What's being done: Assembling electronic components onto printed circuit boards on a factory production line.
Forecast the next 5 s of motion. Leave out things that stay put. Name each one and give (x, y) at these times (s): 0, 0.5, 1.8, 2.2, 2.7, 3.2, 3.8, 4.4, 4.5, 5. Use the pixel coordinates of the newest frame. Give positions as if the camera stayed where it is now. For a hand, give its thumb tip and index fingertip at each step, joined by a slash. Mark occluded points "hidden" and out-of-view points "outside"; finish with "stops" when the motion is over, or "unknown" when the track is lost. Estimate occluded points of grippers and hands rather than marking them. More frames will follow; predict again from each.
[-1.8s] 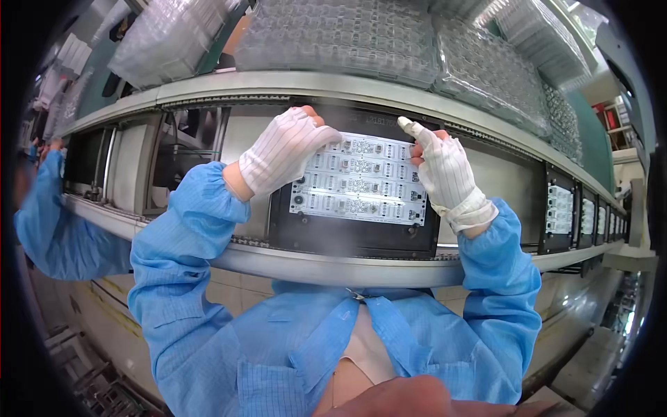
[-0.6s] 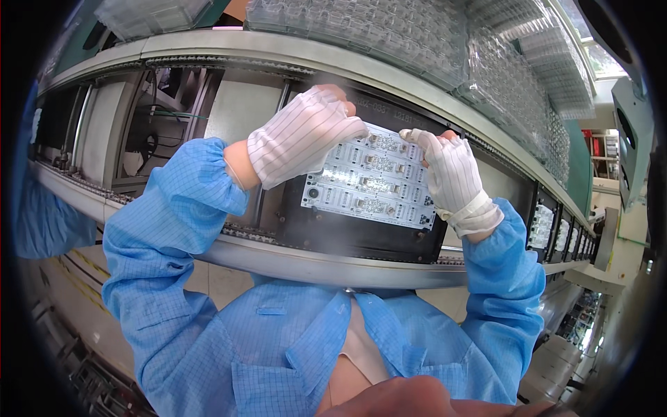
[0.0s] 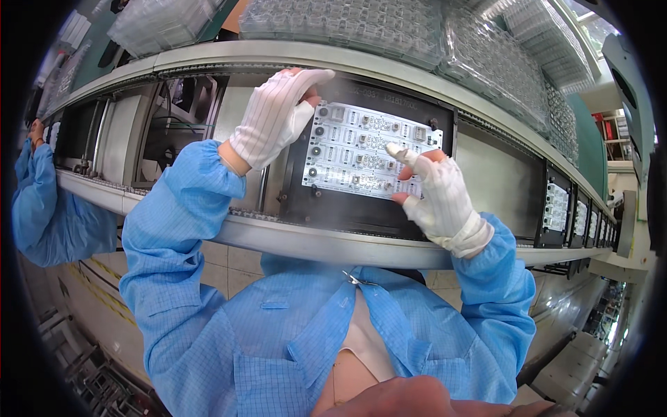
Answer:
small connector component: hidden hidden hidden hidden hidden (491, 85) (485, 120) (457, 147) (451, 152) hidden
left hand: (313, 100)/(331, 72) (281, 100)/(291, 87) outside outside (420, 12)/(448, 6) (397, 146)/(428, 131) (422, 144)/(440, 134) (408, 145)/(425, 135) (397, 141)/(413, 131) (356, 125)/(368, 115)
right hand: (406, 198)/(393, 154) (361, 185)/(337, 148) (471, 77)/(468, 44) (546, 40)/(542, 23) (507, 17)/(499, 2) (516, 96)/(515, 70) (509, 132)/(515, 112) (488, 152)/(491, 116) (478, 159)/(475, 122) (445, 144)/(424, 114)

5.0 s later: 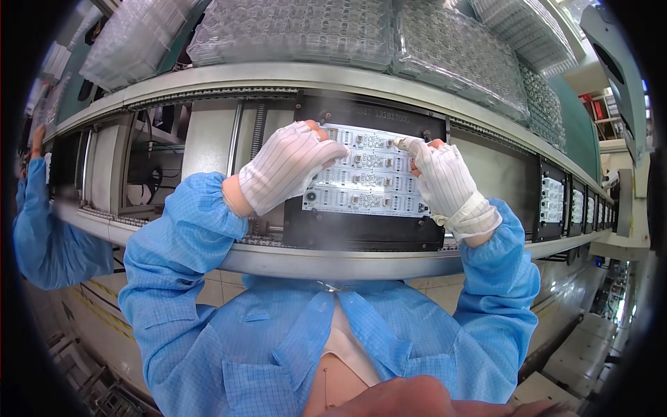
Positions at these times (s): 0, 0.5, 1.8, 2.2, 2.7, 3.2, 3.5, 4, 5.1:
small connector component: hidden hidden hidden (481, 94) (482, 138) (472, 150) (442, 189) hidden (433, 167)
left hand: (327, 163)/(339, 153) (317, 154)/(331, 142) (334, 66)/(361, 49) (344, 181)/(368, 169) (357, 188)/(379, 177) (362, 184)/(385, 175) (341, 183)/(367, 172) (338, 181)/(352, 169) outside
right hand: (423, 171)/(399, 144) (408, 161)/(389, 137) (483, 6)/outside (482, 99)/(488, 59) (477, 141)/(489, 112) (468, 154)/(476, 121) (445, 193)/(437, 156) (434, 188)/(415, 156) (486, 26)/(477, 11)

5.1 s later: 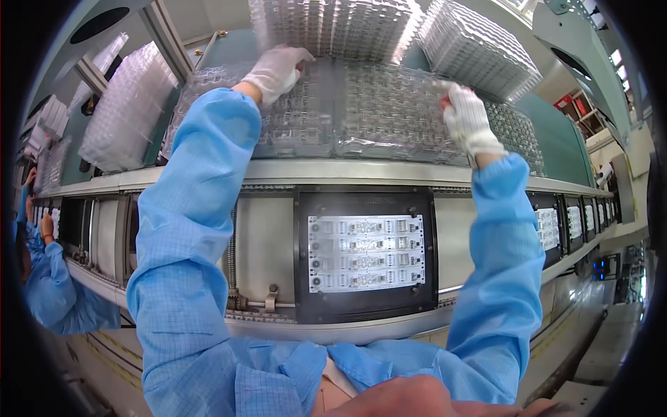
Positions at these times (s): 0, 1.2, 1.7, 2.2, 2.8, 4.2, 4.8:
small connector component: hidden (438, 204) (405, 192) (406, 191) (396, 253) (408, 266) hidden
left hand: (296, 70)/(309, 60) (331, 291)/(348, 282) (300, 283)/(327, 268) (301, 281)/(323, 259) (308, 262)/(321, 250) (327, 225)/(343, 212) (342, 245)/(351, 233)
right hand: (447, 100)/(437, 86) (436, 207)/(446, 194) (404, 196)/(409, 180) (406, 197)/(410, 181) (409, 257)/(399, 224) (422, 255)/(402, 241) (413, 232)/(394, 212)

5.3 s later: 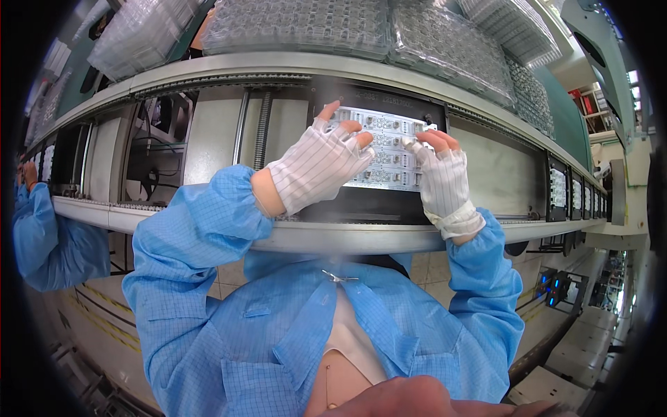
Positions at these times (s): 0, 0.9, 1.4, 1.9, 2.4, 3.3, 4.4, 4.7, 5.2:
black carrier with white circuit board panel: (376, 149) (376, 149) (376, 149) (376, 149) (388, 146) (401, 149) (431, 161) (432, 165) (458, 161)
left hand: (343, 164)/(364, 156) (341, 167)/(365, 158) (323, 138)/(348, 135) (310, 121)/(333, 106) (324, 130)/(338, 110) (326, 141)/(346, 127) (372, 154)/(373, 148) (360, 152)/(373, 135) (377, 178)/(404, 145)
right hand: (422, 165)/(406, 142) (436, 177)/(414, 156) (428, 92)/(402, 69) (425, 124)/(399, 96) (452, 116)/(438, 77) (381, 89)/(349, 69) (479, 169)/(486, 147) (477, 170)/(484, 151) (402, 208)/(392, 195)

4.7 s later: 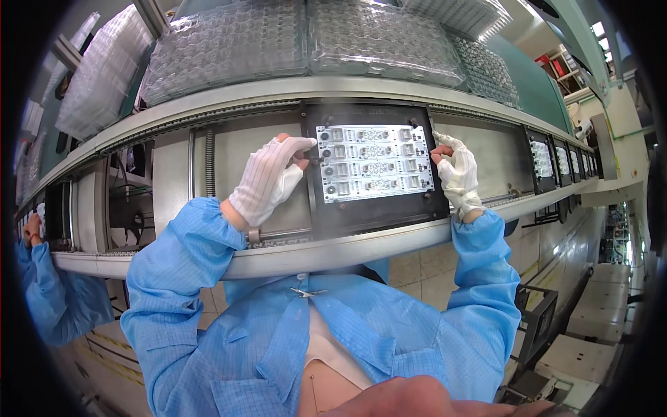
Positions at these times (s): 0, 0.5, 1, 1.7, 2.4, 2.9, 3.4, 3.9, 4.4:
black carrier with white circuit board panel: (375, 163) (408, 150) (469, 151) stops
black carrier with white circuit board panel: hidden hidden (37, 223) (37, 223) (37, 223) (37, 223) (47, 217) (57, 209) (81, 206)
left hand: (301, 165)/(310, 146) (324, 187)/(346, 148) (123, 161)/(124, 157) (103, 184)/(102, 179) (113, 201)/(114, 207) (97, 189)/(99, 191) (74, 217)/(73, 221) (83, 217)/(80, 222) (129, 226)/(120, 223)
right hand: (436, 157)/(440, 135) (353, 213)/(338, 203) (377, 190)/(375, 184) (324, 174)/(321, 170) (308, 199)/(299, 192) (308, 190)/(297, 184) (307, 182)/(297, 176) (307, 181)/(299, 175) (319, 173)/(306, 166)

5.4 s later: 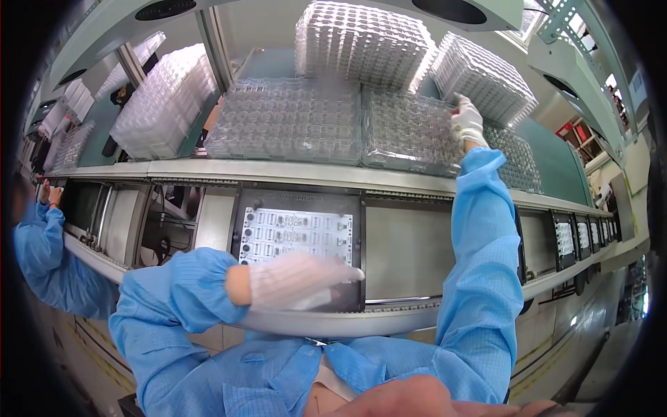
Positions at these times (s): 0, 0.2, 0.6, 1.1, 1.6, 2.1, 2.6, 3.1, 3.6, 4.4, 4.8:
small connector component: hidden hidden hidden (414, 155) (357, 216) (353, 220) (351, 223) hidden hidden (350, 229) (350, 229)
left hand: (330, 300)/(353, 276) (301, 244)/(320, 226) (266, 88)/(275, 80) (256, 80)/(266, 72) (269, 218)/(285, 202) (266, 215)/(282, 206) (266, 217)/(282, 209) (274, 218)/(285, 206) (276, 221)/(287, 207) (234, 84)/(242, 78) (223, 82)/(235, 76)
right hand: (455, 112)/(453, 94) (465, 111)/(463, 94) (462, 106)/(452, 91) (425, 158)/(405, 126) (359, 226)/(350, 192) (357, 229)/(350, 198) (354, 227)/(349, 189) (361, 220)/(332, 193) (357, 220)/(328, 201) (445, 113)/(438, 96) (456, 113)/(450, 95)

